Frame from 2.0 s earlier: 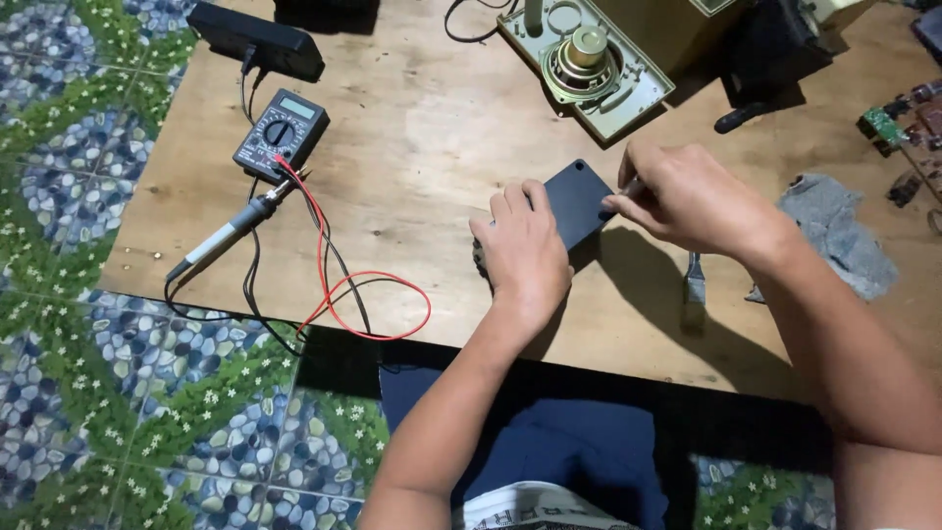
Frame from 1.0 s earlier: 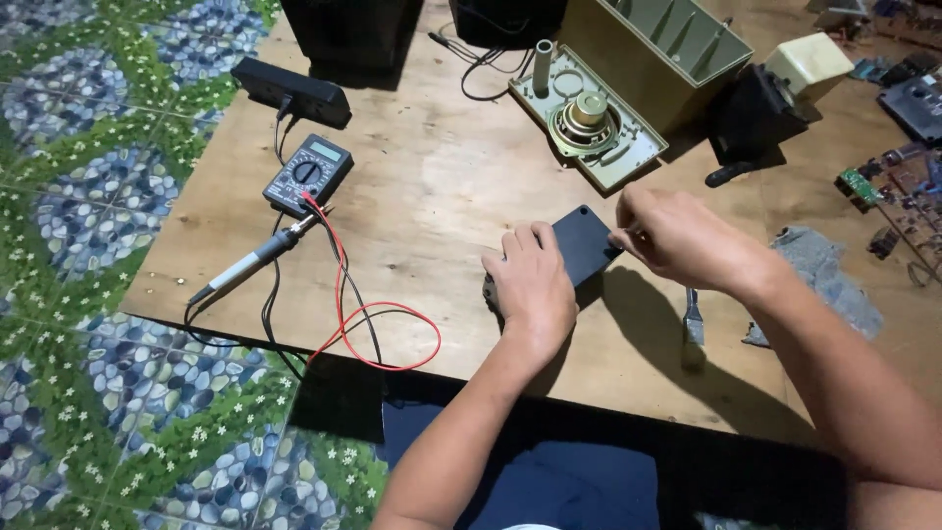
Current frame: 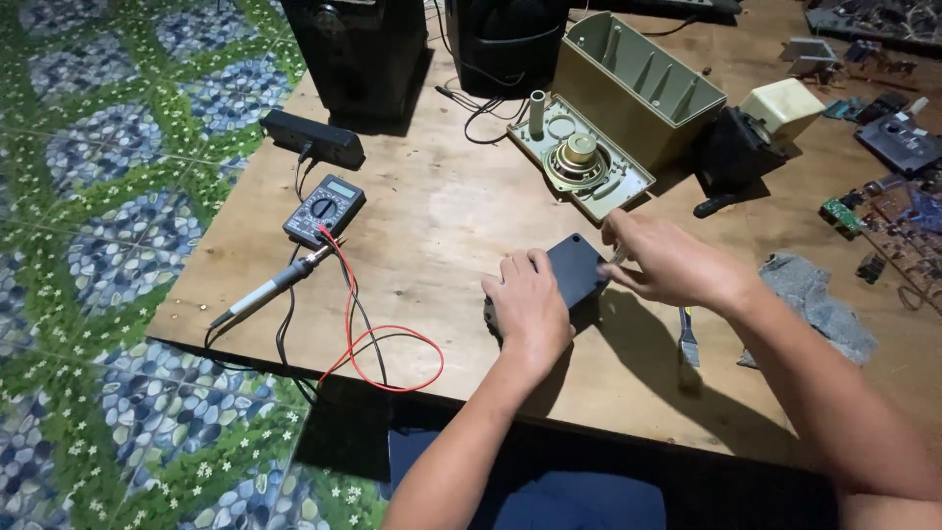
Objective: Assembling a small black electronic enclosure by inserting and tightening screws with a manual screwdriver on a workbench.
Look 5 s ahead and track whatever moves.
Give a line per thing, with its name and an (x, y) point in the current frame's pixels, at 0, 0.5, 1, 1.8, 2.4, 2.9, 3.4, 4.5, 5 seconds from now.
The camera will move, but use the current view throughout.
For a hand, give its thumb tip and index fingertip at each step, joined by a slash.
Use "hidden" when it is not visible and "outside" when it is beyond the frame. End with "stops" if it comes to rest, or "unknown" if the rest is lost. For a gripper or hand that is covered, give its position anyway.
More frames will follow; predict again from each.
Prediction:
small clear-handled screwdriver: (618, 258) (618, 254) (620, 256) (624, 246) (638, 228) (661, 237) hidden (620, 253) (622, 222)
left hand: (569, 328)/(531, 262) (566, 325)/(531, 263) (564, 326)/(531, 262) (567, 327)/(530, 262) (568, 329)/(531, 264) (569, 343)/(528, 248) (542, 354)/(474, 269) (551, 344)/(492, 271) (553, 328)/(494, 283)
right hand: (608, 268)/(614, 250) (612, 263)/(613, 248) (611, 274)/(612, 252) (609, 260)/(618, 239) (629, 219)/(631, 204) (592, 314)/(560, 242) (590, 319)/(563, 252) (606, 312)/(581, 242) (605, 218)/(591, 219)

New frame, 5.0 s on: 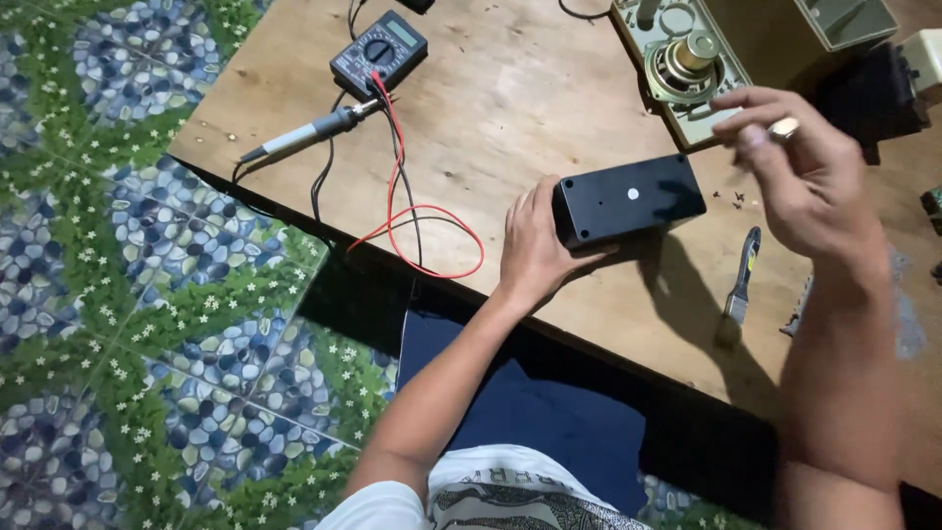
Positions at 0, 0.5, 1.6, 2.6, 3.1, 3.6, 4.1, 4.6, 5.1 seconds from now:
small black plastic enclosure: (629, 202) (618, 200) (602, 200) (613, 194) stops
small clear-handled screwdriver: (767, 143) (616, 140) (580, 153) (576, 150) (575, 149) (572, 150) (577, 147) (575, 152) (586, 141)
left hand: (617, 250)/(565, 186) (615, 243)/(558, 182) (613, 236)/(556, 175) (602, 239)/(553, 175) (565, 228)/(551, 178) (569, 230)/(550, 177) (582, 229)/(555, 173) (572, 229)/(549, 179) (542, 232)/(550, 176)
right hand: (748, 134)/(725, 131) (607, 119)/(610, 133) (560, 170)/(577, 145) (559, 177)/(571, 130) (562, 165)/(568, 135) (560, 174)/(561, 131) (567, 164)/(568, 131) (565, 180)/(563, 116) (573, 153)/(585, 117)

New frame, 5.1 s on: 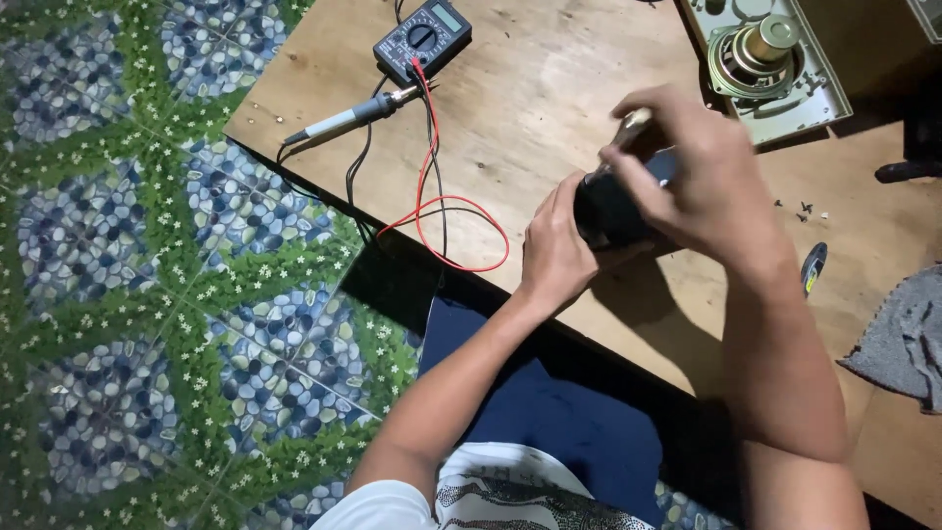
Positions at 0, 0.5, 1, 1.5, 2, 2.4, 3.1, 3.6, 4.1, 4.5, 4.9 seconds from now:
small clear-handled screwdriver: (620, 141) (648, 190) (633, 216) (630, 215) (639, 211) (640, 212) (627, 214) (627, 215) (629, 210) (637, 203) (629, 211)
left hand: (572, 234)/(585, 174) (640, 240)/(587, 176) (620, 236)/(584, 176) (580, 232)/(583, 177) (607, 232)/(583, 177) (573, 242)/(584, 183) (566, 241)/(579, 185) (569, 240)/(576, 181) (567, 232)/(579, 182) (582, 249)/(578, 181) (578, 244)/(577, 180)
right hand: (605, 154)/(620, 115) (643, 201)/(654, 163) (629, 230)/(633, 218) (641, 228)/(638, 209) (621, 223)/(638, 206) (612, 223)/(642, 204) (624, 232)/(626, 210) (630, 230)/(631, 208) (636, 228)/(635, 203) (634, 201)/(648, 185) (611, 224)/(630, 211)

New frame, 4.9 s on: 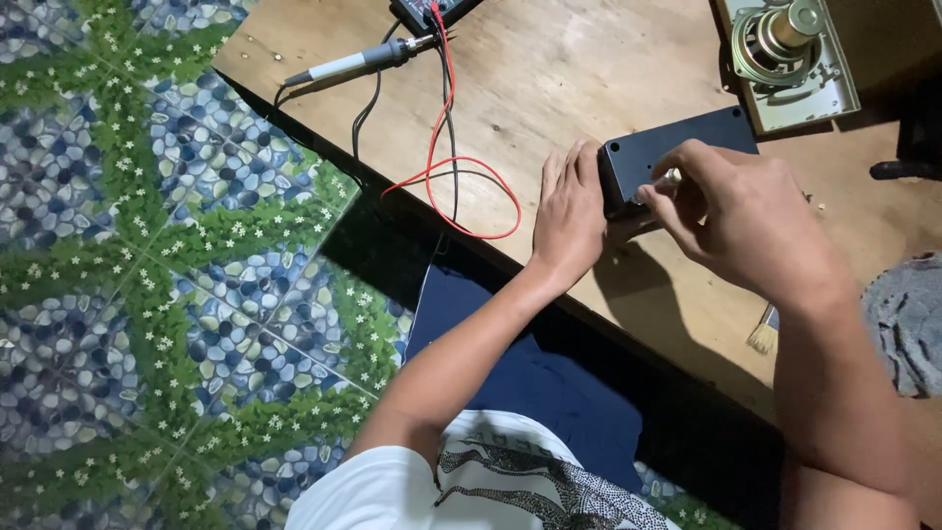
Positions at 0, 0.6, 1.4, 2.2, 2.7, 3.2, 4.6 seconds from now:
left hand: (590, 217)/(600, 150) (579, 205)/(601, 150) (581, 198)/(601, 149) (582, 199)/(601, 149) (584, 200)/(602, 149) (581, 197)/(601, 149) (572, 207)/(594, 144)
right hand: (643, 195)/(665, 182) (657, 199)/(665, 183) (658, 207)/(665, 189) (660, 195)/(665, 195) (664, 208)/(668, 197) (660, 205)/(662, 180) (644, 187)/(667, 177)

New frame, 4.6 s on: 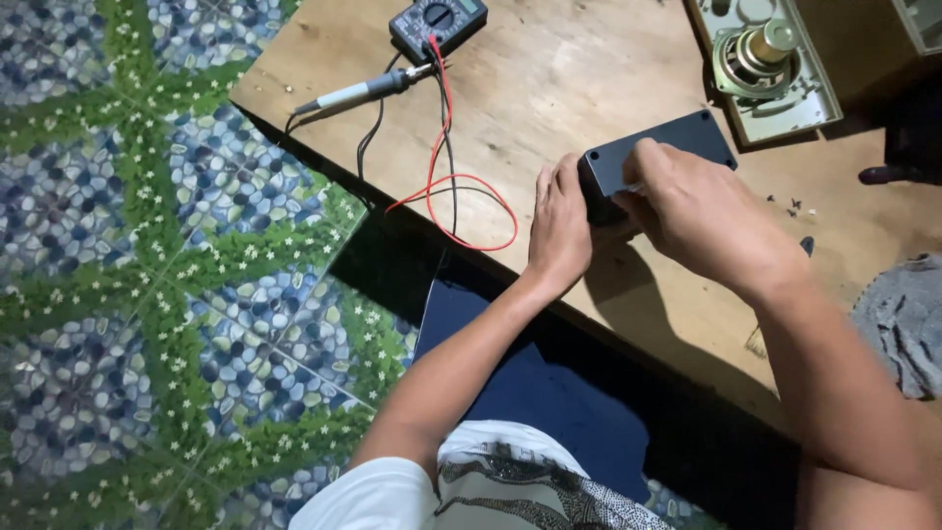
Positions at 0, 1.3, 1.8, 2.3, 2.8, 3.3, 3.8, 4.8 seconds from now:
small clear-handled screwdriver: (630, 188) (633, 189) (630, 193) (781, 136) hidden hidden hidden (781, 150)
left hand: (564, 219)/(582, 159) (568, 217)/(581, 158) (563, 218)/(577, 153) (642, 221)/(579, 159) (641, 223)/(581, 157) (639, 225)/(587, 154) (634, 224)/(580, 137) (654, 214)/(608, 129)
right hand: (627, 197)/(647, 186) (634, 203)/(644, 192) (627, 216)/(634, 188) (793, 125)/(820, 102) (695, 174)/(732, 110) (671, 218)/(668, 121) (673, 218)/(675, 123) (825, 101)/(824, 84)

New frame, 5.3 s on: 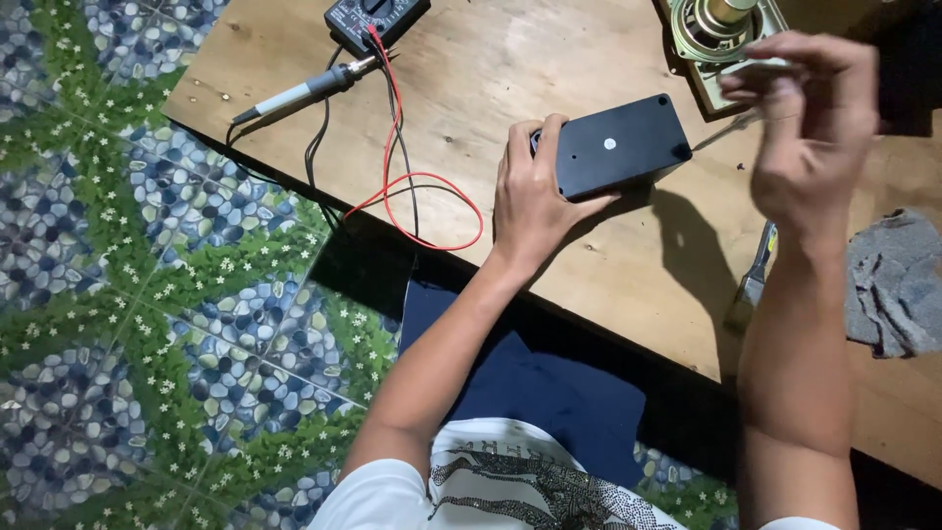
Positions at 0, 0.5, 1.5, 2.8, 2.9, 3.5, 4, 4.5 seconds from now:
small clear-handled screwdriver: (746, 118) (716, 124) (715, 115) (704, 125) (707, 126) (710, 132) (714, 124) (714, 134)
left hand: (620, 193)/(565, 121) (619, 190)/(566, 121) (620, 193)/(564, 124) (614, 190)/(594, 101) (616, 188)/(594, 103) (616, 192)/(595, 105) (619, 194)/(598, 104) (620, 194)/(605, 107)
right hand: (782, 75)/(782, 49) (687, 135)/(714, 113) (679, 127)/(717, 117) (703, 135)/(696, 119) (685, 130)/(708, 113) (695, 135)/(702, 120) (704, 133)/(713, 105) (707, 146)/(715, 136)

